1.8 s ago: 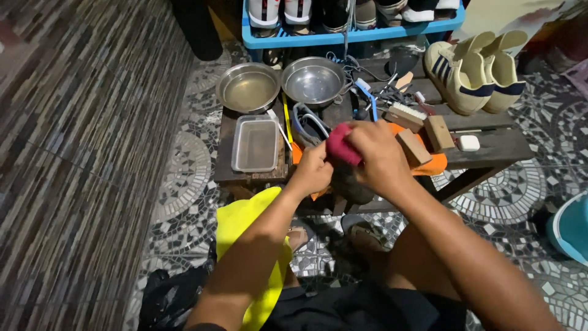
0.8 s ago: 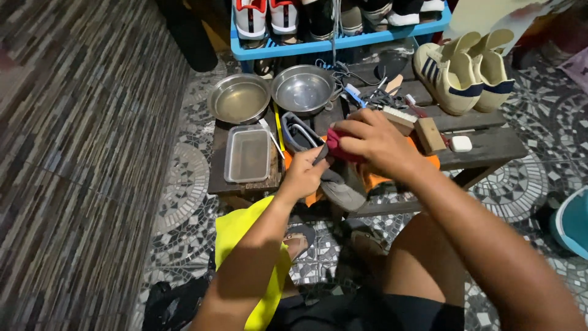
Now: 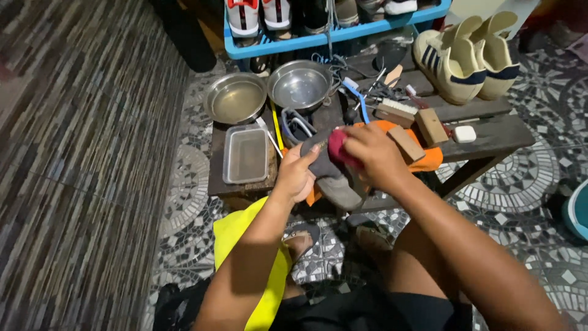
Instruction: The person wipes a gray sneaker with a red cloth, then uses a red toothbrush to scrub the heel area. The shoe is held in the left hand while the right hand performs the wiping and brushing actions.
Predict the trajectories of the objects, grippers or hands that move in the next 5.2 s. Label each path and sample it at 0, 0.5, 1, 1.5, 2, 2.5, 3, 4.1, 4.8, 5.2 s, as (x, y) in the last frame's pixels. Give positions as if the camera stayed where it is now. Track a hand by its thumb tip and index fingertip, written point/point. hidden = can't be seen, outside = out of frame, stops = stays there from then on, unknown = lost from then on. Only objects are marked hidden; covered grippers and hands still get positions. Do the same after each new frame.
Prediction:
red cloth: (341, 147) (360, 156) (341, 160) (355, 154) (369, 133) (326, 173) (313, 170) (385, 159) (307, 229) (307, 227)
left hand: (318, 145)/(324, 140) (317, 143)/(324, 139) (320, 143)/(329, 137) (315, 143)/(323, 137) (312, 142)/(320, 139) (314, 142)/(324, 137) (314, 147)/(325, 143) (312, 142)/(327, 143) (308, 144)/(318, 151) (312, 144)/(325, 147)
right hand: (346, 153)/(347, 148) (354, 160)/(359, 140) (340, 168)/(335, 158) (345, 158)/(355, 137) (365, 136)/(368, 133) (325, 183)/(326, 187) (308, 188)/(309, 192) (384, 172)/(383, 137) (312, 236)/(317, 163) (307, 232)/(334, 165)

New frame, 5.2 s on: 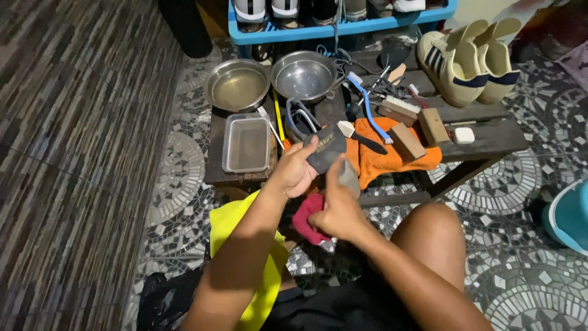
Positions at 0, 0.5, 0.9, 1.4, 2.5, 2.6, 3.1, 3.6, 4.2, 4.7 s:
red cloth: (311, 219) (317, 194) (329, 204) (336, 183) (414, 229) (415, 224) (442, 244) (405, 250) stops
left hand: (317, 135)/(329, 140) (317, 138)/(329, 140) (313, 136)/(326, 131) (306, 144)/(319, 126) (317, 141)/(327, 140) (323, 144)/(328, 140) (320, 139)/(330, 135) (324, 141)/(328, 135) (303, 139)/(296, 144) (236, 144)/(303, 111)
right hand: (309, 223)/(339, 158) (320, 202)/(347, 146) (339, 210)/(337, 152) (395, 152)/(354, 150) (452, 217)/(445, 218) (442, 208)/(441, 211) (480, 206)/(491, 207) (348, 188)/(368, 150) (329, 183)/(358, 149) (360, 186)/(360, 141)

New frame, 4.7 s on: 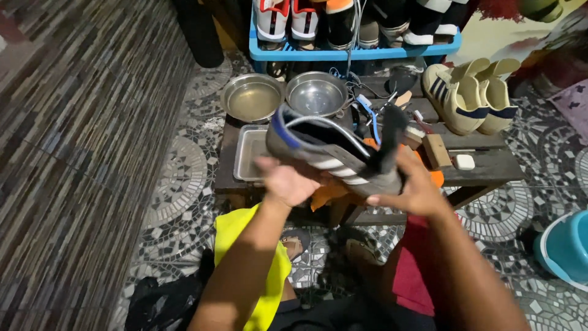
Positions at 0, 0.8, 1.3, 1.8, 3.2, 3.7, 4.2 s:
gray sneaker with white stripes: (335, 154) (336, 178) (335, 178) (337, 175) stops
red cloth: (419, 267) (419, 267) (419, 267) (436, 277) (402, 241) stops
left hand: (259, 152)/(323, 127) (337, 186)/(300, 155) (333, 181)/(310, 159) (331, 174)/(319, 173) (326, 126)/(330, 127) (332, 139)/(335, 134) (332, 142)/(332, 134)
right hand: (370, 202)/(373, 160) (345, 155)/(345, 142) (392, 206)/(396, 199) (426, 238)/(430, 241) (340, 130)/(341, 127) (343, 139)/(338, 129) (348, 140)/(341, 130)

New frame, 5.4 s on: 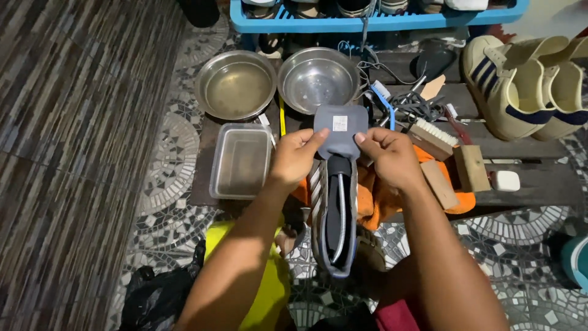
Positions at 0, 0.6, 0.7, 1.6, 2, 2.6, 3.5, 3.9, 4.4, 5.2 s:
red toothbrush: (461, 131) (461, 131) (461, 131) (461, 131) (461, 131) (461, 131) (350, 93) (350, 95) (350, 95) (354, 74)
left hand: (330, 128)/(315, 152) (327, 122)/(318, 146) (319, 125)/(320, 140) (316, 123)/(314, 118) (322, 133)/(316, 119) (322, 136)/(316, 120) stops
right hand: (361, 134)/(359, 149) (359, 134)/(354, 145) (362, 131)/(354, 141) (453, 132)/(458, 130) (459, 138)/(479, 143) (466, 143)/(478, 144) (366, 104)/(364, 98) (363, 104)/(360, 98) (359, 101)/(359, 99) (366, 92)/(366, 96)

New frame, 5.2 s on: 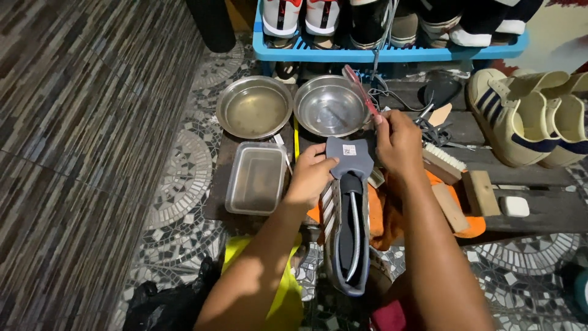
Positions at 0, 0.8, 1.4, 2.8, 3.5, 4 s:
red toothbrush: (367, 101) (368, 114) (369, 113) (381, 95) (389, 94) (379, 98)
right hand: (378, 118)/(378, 121) (375, 128)/(383, 137) (378, 126)/(384, 140) (389, 117)/(389, 126) (403, 116)/(391, 132) (393, 117)/(390, 133)

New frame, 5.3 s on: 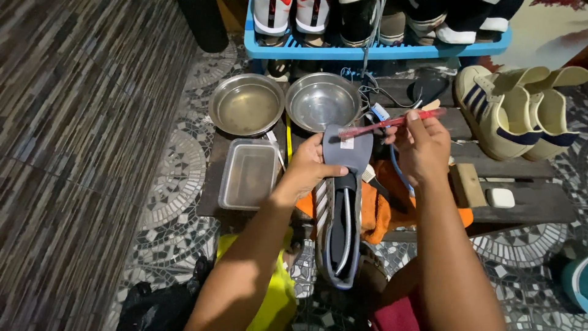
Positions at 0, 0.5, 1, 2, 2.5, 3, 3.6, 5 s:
red toothbrush: (391, 122) (377, 121) (383, 118) (372, 118) (379, 116) (399, 124) (382, 130) (392, 127)
left hand: (350, 173)/(340, 137) (349, 173)/(340, 137) (349, 173)/(339, 136) (345, 158)/(331, 127) (337, 161)/(322, 131) (348, 150)/(340, 131) (347, 146)/(337, 129) (345, 147)/(334, 127)
right hand: (409, 113)/(406, 118) (387, 114)/(388, 111) (396, 107)/(396, 108) (388, 106)/(387, 108) (398, 106)/(397, 106) (421, 117)/(426, 117) (398, 123)/(410, 125) (407, 124)/(417, 125)

